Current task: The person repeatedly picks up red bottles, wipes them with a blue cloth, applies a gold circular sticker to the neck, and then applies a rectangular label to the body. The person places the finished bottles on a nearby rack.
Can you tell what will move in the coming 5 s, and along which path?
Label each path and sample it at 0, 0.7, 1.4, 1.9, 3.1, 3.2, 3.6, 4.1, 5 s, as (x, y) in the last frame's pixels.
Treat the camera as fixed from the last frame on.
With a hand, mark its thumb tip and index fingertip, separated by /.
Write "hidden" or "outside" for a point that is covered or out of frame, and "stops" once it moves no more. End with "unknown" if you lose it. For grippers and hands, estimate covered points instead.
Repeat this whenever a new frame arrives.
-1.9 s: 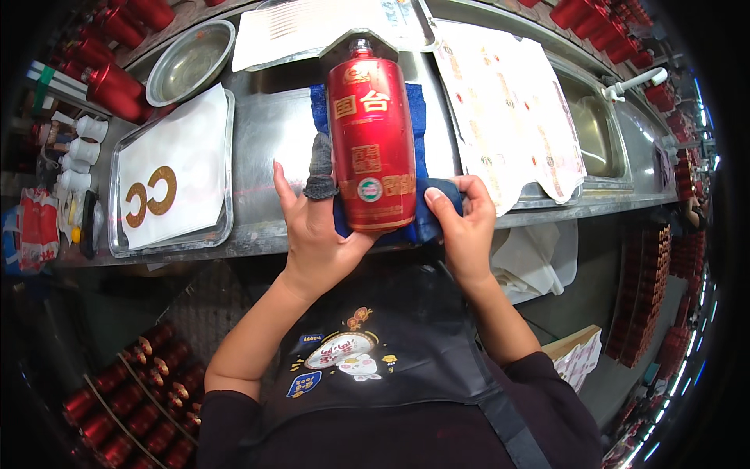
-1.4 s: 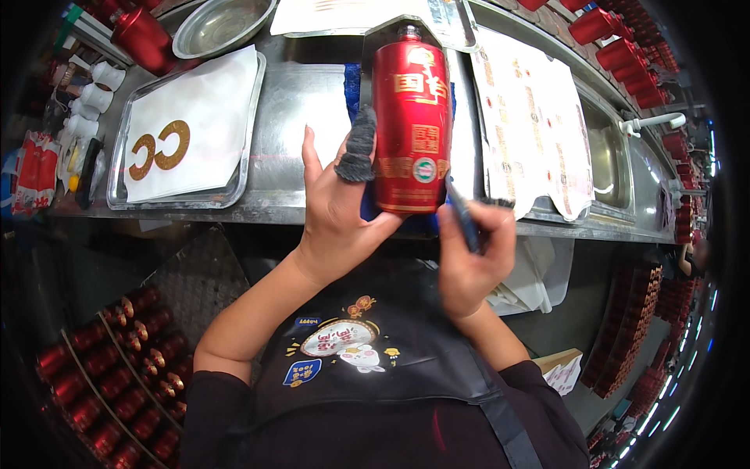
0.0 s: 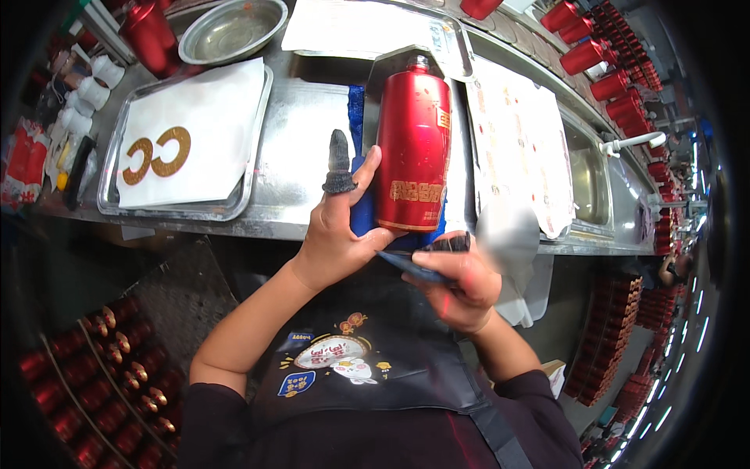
red bottle with gold labels: (412, 147) (401, 147) (394, 148) (403, 145) (200, 390) (198, 404) (178, 413) hidden hidden
dark blue scraper card: (416, 269) (424, 158) (445, 203) hidden (179, 301) (202, 290) (250, 241) (258, 318) (446, 226)
plain red bottle: (152, 38) (152, 38) (152, 38) (152, 38) (152, 38) (152, 38) (152, 38) (152, 38) (129, 75)
left hand: (388, 232)/(371, 151) (391, 233)/(371, 145) (387, 239)/(365, 145) (401, 44)/(403, 59) (160, 397)/(167, 402) (169, 415)/(181, 422) (172, 417)/(175, 424) (134, 393)/(139, 397) (79, 49)/(85, 53)
right hand: (415, 271)/(418, 260) (428, 151)/(438, 148) (445, 197)/(452, 200) (403, 223)/(442, 162) (181, 305)/(161, 291) (205, 295)/(185, 276) (250, 247)/(234, 225) (259, 318)/(244, 295) (441, 191)/(432, 194)

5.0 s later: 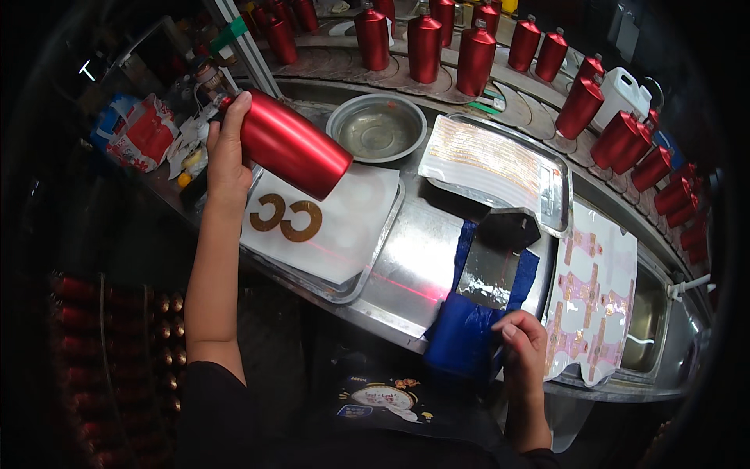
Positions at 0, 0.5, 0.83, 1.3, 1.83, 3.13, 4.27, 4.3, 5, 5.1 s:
dark blue scraper card: (499, 355) (515, 333) (524, 319) (535, 299) (551, 110) (342, 105) hidden hidden hidden hidden
plain red bottle: (287, 143) (402, 249) (452, 258) (430, 255) stops
plain red bottle: (371, 41) (371, 41) (371, 41) (371, 41) (486, 76) (239, 125) stops
plain red bottle: (424, 49) (424, 49) (424, 49) (424, 49) (531, 102) (310, 110) (304, 108) stops
gold C-shaped sticker: (301, 220) (301, 220) (301, 220) (301, 220) (301, 220) (301, 220) (301, 220) (301, 220) (323, 212) (329, 206)
left hand: (248, 96)/(249, 99) (367, 169)/(374, 173) (476, 277)/(454, 222) (435, 79)/(407, 66) (504, 69)/(476, 44) (298, 223)/(293, 216) (286, 226)/(270, 202) (285, 227)/(271, 203) (316, 225)/(297, 199) (315, 207)/(294, 184)
right hand: (505, 328)/(497, 328) (441, 334)/(473, 286) (441, 310)/(473, 255) (532, 260)/(550, 221) (527, 82)/(559, 77) (296, 108)/(323, 69) (316, 258)/(306, 235) (316, 259)/(307, 237) (313, 288)/(297, 250) (333, 315)/(309, 272)

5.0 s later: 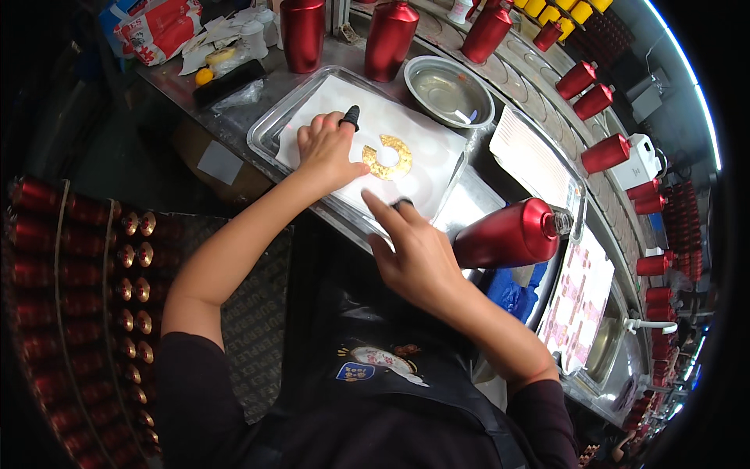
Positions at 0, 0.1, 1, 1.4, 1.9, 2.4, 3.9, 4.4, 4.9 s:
dark blue scraper card: hidden hidden (500, 358) (460, 347) (476, 353) (549, 284) (537, 287) (541, 288) (541, 282)
gold C-shaped sticker: (388, 156) (392, 150) (335, 87) (387, 135) (515, 314) (557, 249) (559, 249) (556, 247) (548, 242)
left hand: (362, 165)/(346, 131) (363, 145)/(345, 114) (303, 78)/(292, 70) (364, 100)/(345, 86) (472, 274)/(465, 210) (514, 221)/(503, 181) (524, 239)/(515, 195) (531, 248)/(517, 198) (531, 287)/(523, 233)
right hand: (376, 240)/(369, 194) (405, 276)/(397, 225) (505, 319)/(515, 290) (455, 298)/(447, 276) (484, 304)/(476, 293) (556, 236)/(571, 199) (541, 243)/(557, 197) (544, 245)/(564, 196) (544, 238)/(564, 194)

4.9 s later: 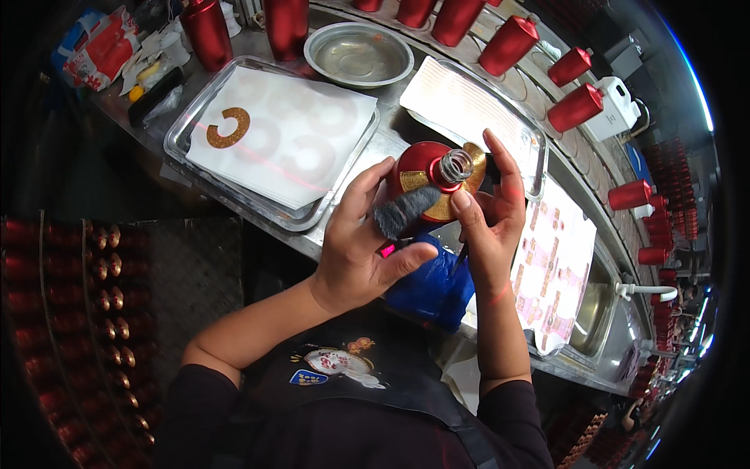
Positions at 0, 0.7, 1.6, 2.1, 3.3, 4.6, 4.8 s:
dark blue scraper card: (464, 249) (458, 242) (459, 246) (458, 261) hidden hidden (464, 228)
plain red bottle: (424, 185) (424, 179) (411, 185) (403, 192) (405, 206) stops
gold C-shaped sticker: (443, 193) (426, 183) (421, 190) (412, 199) (410, 213) (406, 213) (414, 212)
left hand: (438, 256)/(420, 188) (435, 239)/(430, 206) (419, 236)/(409, 138) (399, 232)/(411, 154) (410, 228)/(421, 168) (419, 222)/(422, 165) (417, 229)/(419, 162)
right hand: (455, 192)/(487, 135) (464, 169)/(478, 128) (455, 185)/(480, 128) (448, 196)/(473, 135) (426, 221)/(439, 199) (430, 205)/(433, 198) (497, 183)/(469, 187)

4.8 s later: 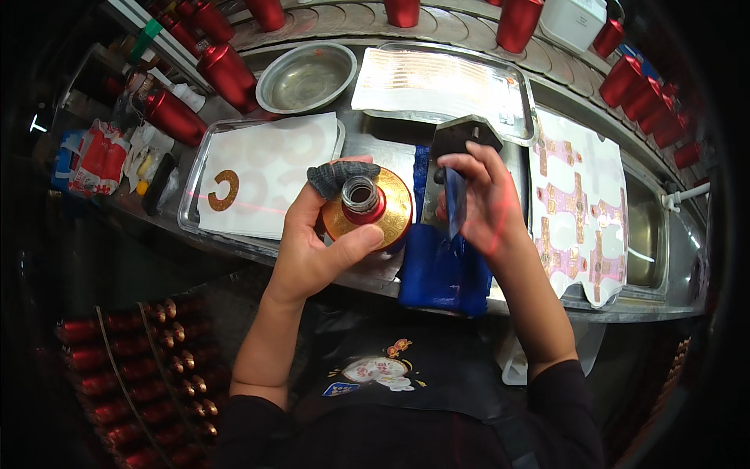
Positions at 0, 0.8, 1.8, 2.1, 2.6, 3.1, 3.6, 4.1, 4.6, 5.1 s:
dark blue scraper card: (454, 205) (424, 220) (445, 218) (459, 181) (418, 236) (415, 235) (350, 284) (421, 219) (416, 232) (352, 139)
plain red bottle: (366, 211) (342, 222) (350, 214) (353, 224) (340, 235) (334, 227) (356, 209) (347, 213) (334, 223) (346, 217)
gold C-shaped sticker: (371, 215) (370, 217) (394, 187) (409, 188) (388, 206) (379, 202) (381, 197) (367, 212) (368, 229) (391, 220)
left hand: (376, 232)/(364, 165) (389, 254)/(371, 169) (424, 245)/(385, 172) (431, 218)/(380, 168) (423, 251)/(384, 165) (415, 247)/(364, 163) (414, 225)/(360, 171) (392, 246)/(350, 175) (403, 294)/(346, 185) (395, 282)/(356, 170)
right hand: (471, 145)/(443, 161) (429, 224)/(421, 210) (449, 218)/(437, 215) (470, 200)/(469, 184) (409, 235)/(405, 230) (405, 238)/(407, 229) (358, 284)/(342, 278) (402, 225)/(413, 198) (404, 235)/(412, 209) (333, 165)/(344, 140)

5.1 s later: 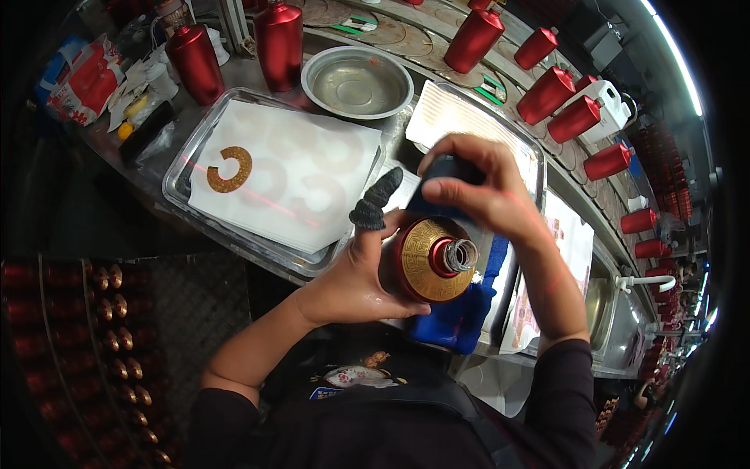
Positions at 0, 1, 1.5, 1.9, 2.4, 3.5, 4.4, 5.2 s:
dark blue scraper card: (443, 183) (469, 280) (420, 340) hidden hidden (585, 295) (488, 370) (492, 377)
plain red bottle: (431, 259) (426, 261) (430, 255) (500, 296) (491, 277) (491, 289) (479, 268) (479, 270)
gold C-shaped sticker: (435, 261) (417, 245) (416, 232) hidden hidden hidden hidden hidden
thin gold strip sticker: hidden hidden hidden hidden hidden (577, 233) (461, 324) (464, 327)
left hand: (421, 318)/(413, 205) (435, 281)/(410, 216) (428, 274)/(392, 199) (518, 267)/(468, 212) (506, 256)/(455, 215) (573, 222)/(577, 188) (441, 320)/(444, 260) (453, 320)/(446, 257)
right hand: (423, 202)/(426, 177) (458, 284)/(467, 281) (412, 338)/(413, 334) (459, 345)/(494, 300) (454, 333)/(486, 285) (580, 246)/(568, 238) (485, 329)/(488, 334) (494, 333)/(492, 341)

